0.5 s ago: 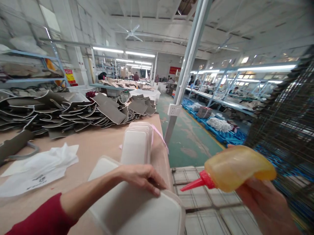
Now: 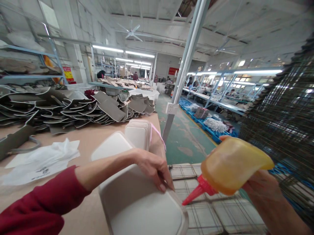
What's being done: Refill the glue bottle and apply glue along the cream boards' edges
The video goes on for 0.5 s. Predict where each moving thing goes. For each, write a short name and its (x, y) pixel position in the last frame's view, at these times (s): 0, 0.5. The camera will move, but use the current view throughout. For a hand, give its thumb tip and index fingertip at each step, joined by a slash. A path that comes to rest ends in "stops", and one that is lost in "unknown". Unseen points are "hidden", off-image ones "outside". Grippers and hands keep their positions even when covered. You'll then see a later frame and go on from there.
cream rounded rectangular board: (136, 195) (133, 202)
left hand: (162, 195)/(172, 195) (162, 207)/(174, 212)

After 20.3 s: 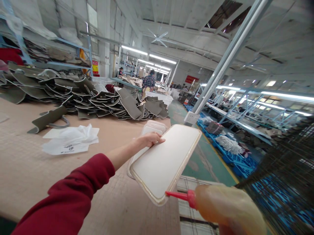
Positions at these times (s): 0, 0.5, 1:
yellow glue bottle with red nozzle: hidden (225, 175) (195, 185)
cream rounded rectangular board: (167, 160) (160, 163) (158, 168)
left hand: (168, 144)/(165, 141) (162, 144)/(162, 141) (157, 149)/(164, 146)

